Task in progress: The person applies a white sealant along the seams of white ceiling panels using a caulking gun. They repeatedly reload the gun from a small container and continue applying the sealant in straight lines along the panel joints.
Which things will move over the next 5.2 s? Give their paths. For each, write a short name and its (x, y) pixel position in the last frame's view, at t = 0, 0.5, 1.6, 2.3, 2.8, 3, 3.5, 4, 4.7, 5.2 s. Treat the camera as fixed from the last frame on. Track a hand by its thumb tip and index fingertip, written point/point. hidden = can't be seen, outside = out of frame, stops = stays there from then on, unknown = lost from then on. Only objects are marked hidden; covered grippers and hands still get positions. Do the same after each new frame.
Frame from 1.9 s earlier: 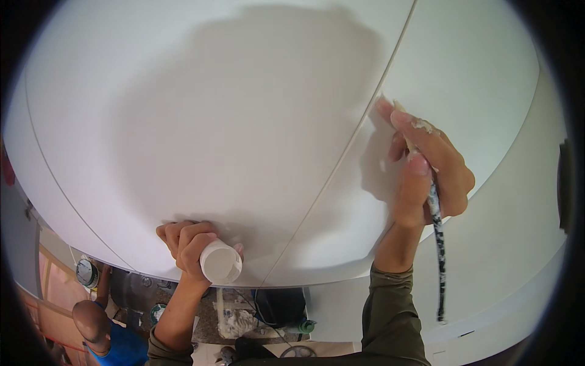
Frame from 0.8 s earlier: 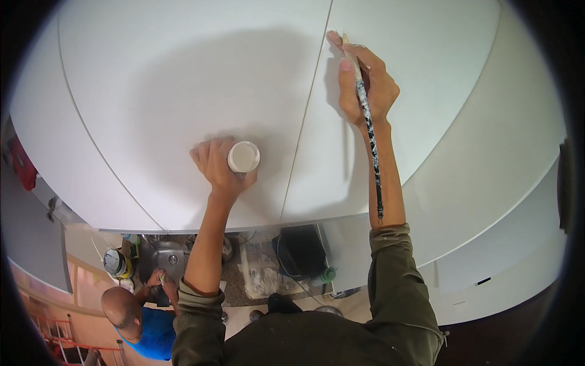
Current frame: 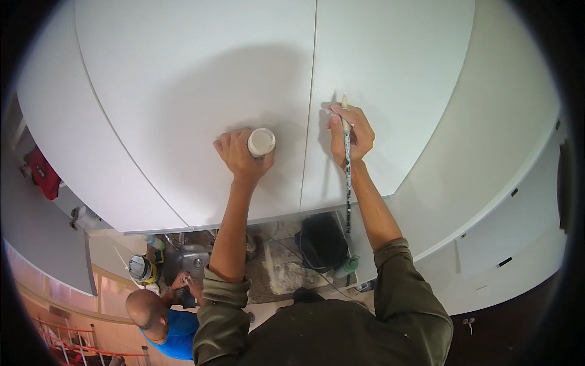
small white plastic jar: (261, 142) (262, 139) (264, 145) (263, 153) (265, 154) (265, 153) (269, 152) (264, 157) (264, 164) (265, 165)
thin paintbrush with paint-spattered black handle: (347, 154) (380, 174) (362, 163) (337, 126) (336, 120) (339, 116) (344, 102) (386, 64) (385, 39) (380, 39)
left hand: (266, 139)/(252, 131) (268, 138)/(254, 132) (273, 140)/(255, 131) (277, 145)/(253, 135) (280, 146)/(254, 138) (280, 145)/(254, 138) (279, 144)/(257, 138) (274, 143)/(255, 139) (268, 149)/(252, 144) (268, 150)/(254, 145)
right hand: (336, 113)/(335, 105) (345, 119)/(352, 112) (306, 147)/(303, 134) (285, 148)/(284, 142) (279, 151)/(280, 144) (278, 150)/(278, 143) (291, 137)/(293, 135) (355, 54)/(344, 51) (344, 24)/(340, 30) (341, 25)/(340, 29)

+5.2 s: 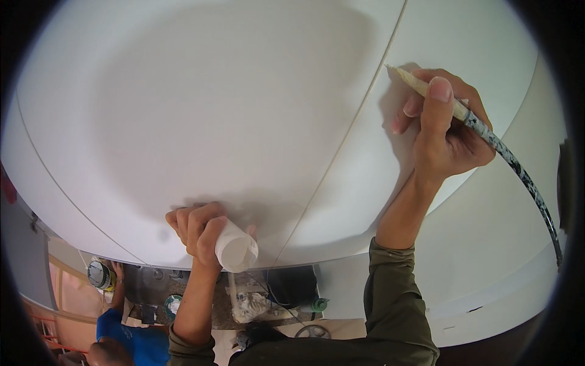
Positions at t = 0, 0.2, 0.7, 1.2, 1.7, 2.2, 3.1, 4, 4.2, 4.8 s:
thin paintbrush with paint-spattered black handle: (492, 140) (493, 140) (491, 140) (491, 139) (488, 138) (477, 157) (473, 153) (409, 176) (411, 178) (429, 206)
right hand: (440, 77)/(421, 76) (445, 79)/(423, 76) (437, 74)/(418, 77) (432, 76)/(413, 75) (429, 82)/(413, 82) (409, 99)/(405, 102) (420, 93)/(406, 92) (380, 111)/(389, 81) (388, 113)/(392, 86) (435, 124)/(447, 113)

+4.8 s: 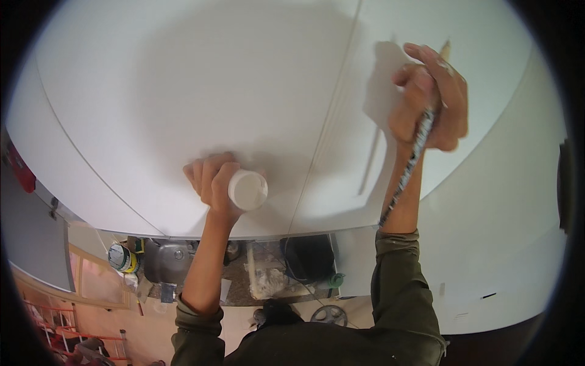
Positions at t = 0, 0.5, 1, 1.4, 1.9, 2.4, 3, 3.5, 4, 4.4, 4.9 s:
small white plastic jar: (248, 189) (245, 166) (242, 212) (244, 313) (257, 323) (249, 313) (235, 332) (237, 335) (238, 343) (239, 336) (168, 181)
thin paintbrush with paint-spattered black handle: (421, 137) (397, 140) (382, 167) (368, 184) (368, 185) (399, 308) (366, 353) (373, 342) (361, 351) (358, 333) (471, 196)
left hand: (257, 167)/(237, 165) (255, 159)/(239, 150) (255, 212)/(236, 204) (256, 310)/(247, 310) (267, 321)/(260, 320) (265, 307)/(253, 303) (251, 320)/(229, 319) (252, 323)/(231, 317) (252, 333)/(230, 323) (250, 321)/(231, 320) (201, 167)/(181, 163)
right hand: (414, 62)/(422, 51) (415, 64)/(425, 60) (389, 106)/(399, 102) (369, 129)/(377, 123) (366, 135)/(376, 125) (343, 283)/(337, 268) outside/(272, 362) (268, 360)/(263, 354) (264, 361)/(263, 360) (272, 356)/(269, 351) (432, 182)/(404, 182)

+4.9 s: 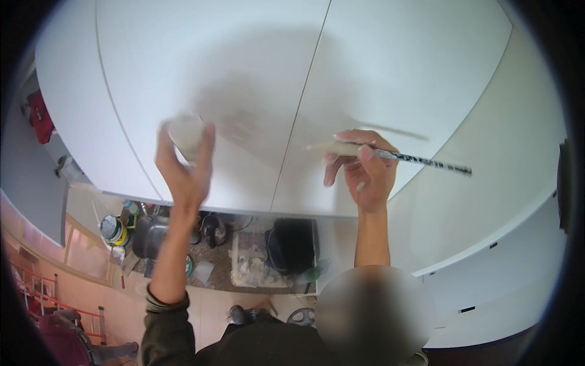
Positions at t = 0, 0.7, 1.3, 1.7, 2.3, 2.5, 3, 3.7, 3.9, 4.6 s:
small white plastic jar: (186, 135) (178, 95) (181, 98) (182, 99) (184, 101) (184, 101) (185, 101) stops
thin paintbrush with paint-spattered black handle: (393, 156) (382, 81) (366, 81) (366, 81) (368, 84) (369, 85) (369, 85) (373, 90) stops
left hand: (211, 128)/(198, 125) (203, 79)/(195, 82) (205, 82)/(197, 83) (207, 84)/(199, 83) (210, 85)/(200, 86) stops
right hand: (358, 143)/(338, 142) (348, 56)/(345, 60) (343, 59)/(342, 57) (343, 60)/(341, 58) (341, 63)/(344, 62) (345, 61)/(345, 61) (344, 62)/(346, 59) (344, 65)/(345, 68) stops

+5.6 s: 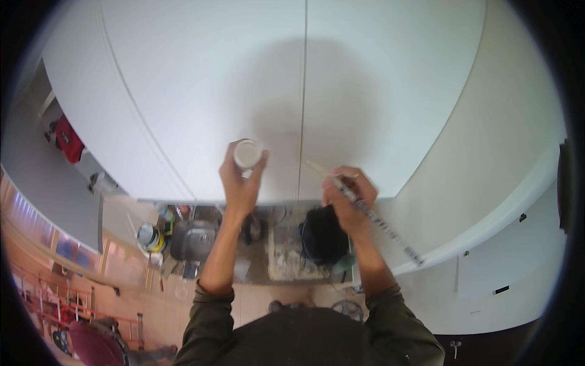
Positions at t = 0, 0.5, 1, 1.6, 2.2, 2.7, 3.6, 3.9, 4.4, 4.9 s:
small white plastic jar: (247, 156) (264, 244) (268, 243) (260, 241) (231, 179) (197, 86) stops
thin paintbrush with paint-spattered black handle: (366, 210) (366, 268) (358, 256) (346, 250) (360, 168) (367, 84) (337, 54) stops
left hand: (263, 152)/(253, 145) (285, 230)/(271, 223) (281, 225)/(270, 218) (273, 223)/(262, 215) (250, 170)/(240, 166) (216, 76)/(199, 74) (212, 72)/(210, 77) (211, 73)/(209, 78) (209, 73)/(205, 74) (211, 76)/(208, 79)
right hand: (326, 184)/(330, 176) (302, 261)/(297, 250) (297, 255)/(294, 243) (287, 250)/(285, 236) (331, 170)/(324, 166) (328, 70)/(327, 62) (318, 44)/(318, 42) stops

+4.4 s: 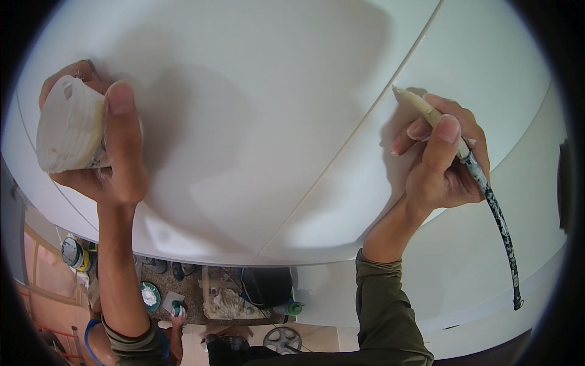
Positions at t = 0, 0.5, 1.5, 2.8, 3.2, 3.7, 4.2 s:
small white plastic jar: (78, 126) (79, 131) (75, 141) (75, 144) (74, 144) (75, 158) (74, 151)
thin paintbrush with paint-spattered black handle: (477, 174) (480, 179) (481, 190) (480, 197) (480, 199) (474, 211) (476, 206)
left hand: (124, 80)/(114, 82) (127, 90)/(119, 98) (121, 97)/(116, 103) (120, 98)/(117, 106) (118, 100)/(112, 108) (118, 107)/(109, 110) (124, 107)/(114, 110)
right hand: (445, 116)/(433, 108) (452, 124)/(431, 108) (446, 128)/(430, 117) (442, 130)/(430, 124) (443, 134)/(428, 125) (436, 152)/(427, 141) (433, 139)/(425, 132)

